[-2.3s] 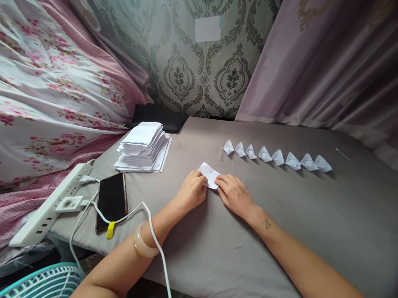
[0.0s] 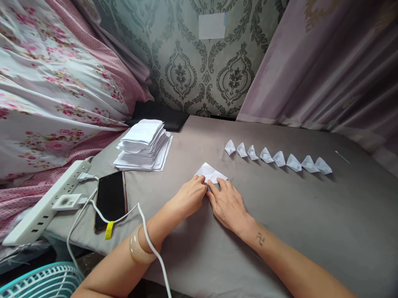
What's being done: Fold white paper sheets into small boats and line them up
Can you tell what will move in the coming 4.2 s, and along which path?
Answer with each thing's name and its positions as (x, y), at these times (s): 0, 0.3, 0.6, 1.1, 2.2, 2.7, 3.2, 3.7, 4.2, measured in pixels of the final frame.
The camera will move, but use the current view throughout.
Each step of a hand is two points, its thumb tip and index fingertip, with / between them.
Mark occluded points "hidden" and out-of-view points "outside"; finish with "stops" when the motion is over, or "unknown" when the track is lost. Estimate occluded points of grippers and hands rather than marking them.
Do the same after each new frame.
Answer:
left hand: (201, 192)/(207, 196) (198, 187)/(201, 195) (197, 172)/(197, 168) (204, 181)/(206, 175) (209, 178)/(207, 183) (206, 176)/(203, 181) (206, 176)/(202, 181) (204, 172)/(201, 172) (212, 195)/(212, 182)
right hand: (209, 192)/(209, 181) (209, 191)/(210, 180) (213, 187)/(211, 183) (219, 181)/(210, 178) (225, 186)/(214, 184) (217, 179)/(218, 184) (216, 179)/(211, 179) (214, 185)/(210, 186) (213, 187)/(207, 183)

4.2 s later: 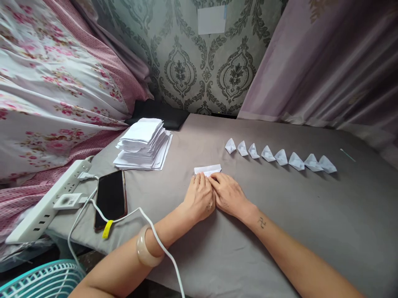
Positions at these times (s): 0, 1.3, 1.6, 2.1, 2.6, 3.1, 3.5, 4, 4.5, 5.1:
left hand: (211, 195)/(211, 181) (201, 175)/(203, 170) (202, 173)/(204, 172) (200, 173)/(205, 175) (201, 173)/(196, 178) (197, 179)/(197, 166) (204, 176)/(205, 171) (204, 168)/(204, 169) (202, 174)/(202, 176) (198, 172)/(196, 175)
right hand: (213, 187)/(207, 182) (210, 179)/(211, 167) (214, 172)/(213, 171) (220, 172)/(215, 174) (215, 170)/(219, 174) (217, 172)/(217, 170) (219, 171)/(217, 171) (221, 168)/(217, 170) (219, 174)/(218, 176) (221, 170)/(224, 176)

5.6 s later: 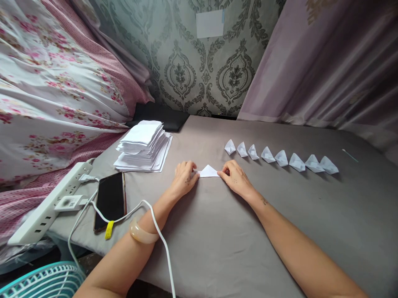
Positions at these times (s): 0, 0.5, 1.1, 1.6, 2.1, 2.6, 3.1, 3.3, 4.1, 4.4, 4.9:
folded white paper: (208, 172) (209, 171) (220, 171) (224, 171) (217, 180) (207, 168) (206, 168) (206, 168) (210, 183) (211, 185) (212, 181)
left hand: (197, 174)/(198, 170) (207, 175)/(208, 176) (214, 171)/(215, 174) (221, 178)/(217, 185) (212, 169)/(213, 169) (203, 164)/(205, 165) (204, 165)/(208, 162) (204, 164)/(208, 162) (205, 168)/(210, 163) (206, 169)/(209, 169) (209, 168)/(211, 168)
right hand: (220, 172)/(223, 174) (218, 179)/(211, 175) (222, 162)/(222, 166) (225, 159)/(225, 164) (214, 171)/(219, 167) (213, 171)/(210, 167) (214, 172)/(205, 161) (213, 172)/(205, 162) (210, 171)/(210, 173) (210, 172)/(207, 176) (213, 167)/(210, 172)

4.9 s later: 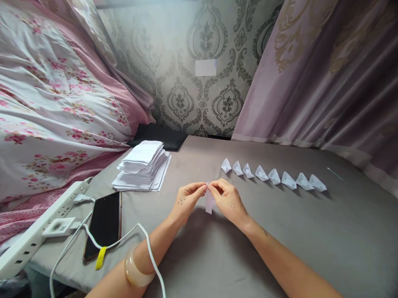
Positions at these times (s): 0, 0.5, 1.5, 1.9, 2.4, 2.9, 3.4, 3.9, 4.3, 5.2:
folded white paper: (210, 199) (206, 202) (203, 204) (207, 204) (206, 206) (212, 198) (209, 184) (211, 186) (207, 189) (206, 190)
left hand: (207, 187)/(209, 187) (204, 185)/(205, 186) (203, 186)/(204, 188) (205, 185)/(205, 188) (205, 186)/(205, 190) (209, 194)/(214, 189) (205, 186)/(208, 186) (209, 188)/(212, 191) (203, 185)/(205, 186) (206, 186)/(208, 183)
right hand: (210, 186)/(208, 191) (204, 189)/(208, 184) (210, 194)/(198, 185) (208, 186)/(204, 188) (205, 190)/(205, 192) (211, 188)/(214, 189) (208, 195)/(210, 197) (214, 181)/(217, 182) (211, 187)/(211, 189) (209, 186)/(206, 187)

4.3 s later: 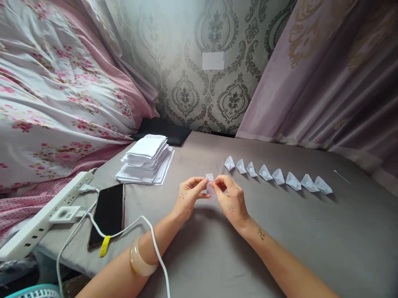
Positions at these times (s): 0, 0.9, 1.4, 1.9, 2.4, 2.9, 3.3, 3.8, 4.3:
folded white paper: (210, 185) (209, 186) (211, 192) (208, 195) (207, 196) (204, 197) (207, 198) (205, 200) (215, 192)
right hand: (214, 184)/(214, 186) (212, 182)/(209, 184) (211, 183)/(209, 189) (209, 184)/(210, 181) (208, 186)/(205, 181) (212, 191)/(202, 183) (209, 182)/(208, 188) (208, 187)/(206, 189) (216, 183)/(215, 184)

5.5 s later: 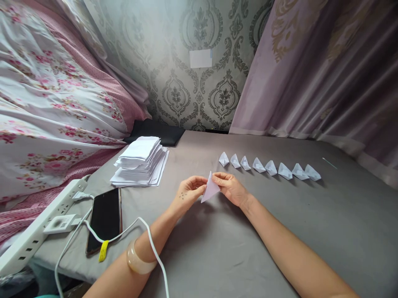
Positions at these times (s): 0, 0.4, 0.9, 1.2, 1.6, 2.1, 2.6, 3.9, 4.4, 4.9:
folded white paper: (210, 189) (206, 189) (200, 180) (201, 181) (202, 183) (203, 185) (206, 190) stops
left hand: (210, 186)/(209, 184) (212, 191)/(214, 187) (204, 188)/(206, 180) (201, 185)/(202, 174) (203, 187)/(205, 176) (203, 180)/(202, 178) (205, 186)/(206, 186) (199, 189)/(199, 195) (198, 188)/(197, 192) (197, 188)/(196, 193)
right hand: (214, 176)/(211, 179) (208, 180)/(206, 184) (199, 187)/(203, 174) (208, 185)/(204, 176) (213, 187)/(202, 174) (210, 180)/(206, 182) (210, 185)/(208, 189) (211, 190)/(208, 194) (211, 187)/(212, 193) (210, 187)/(213, 193)

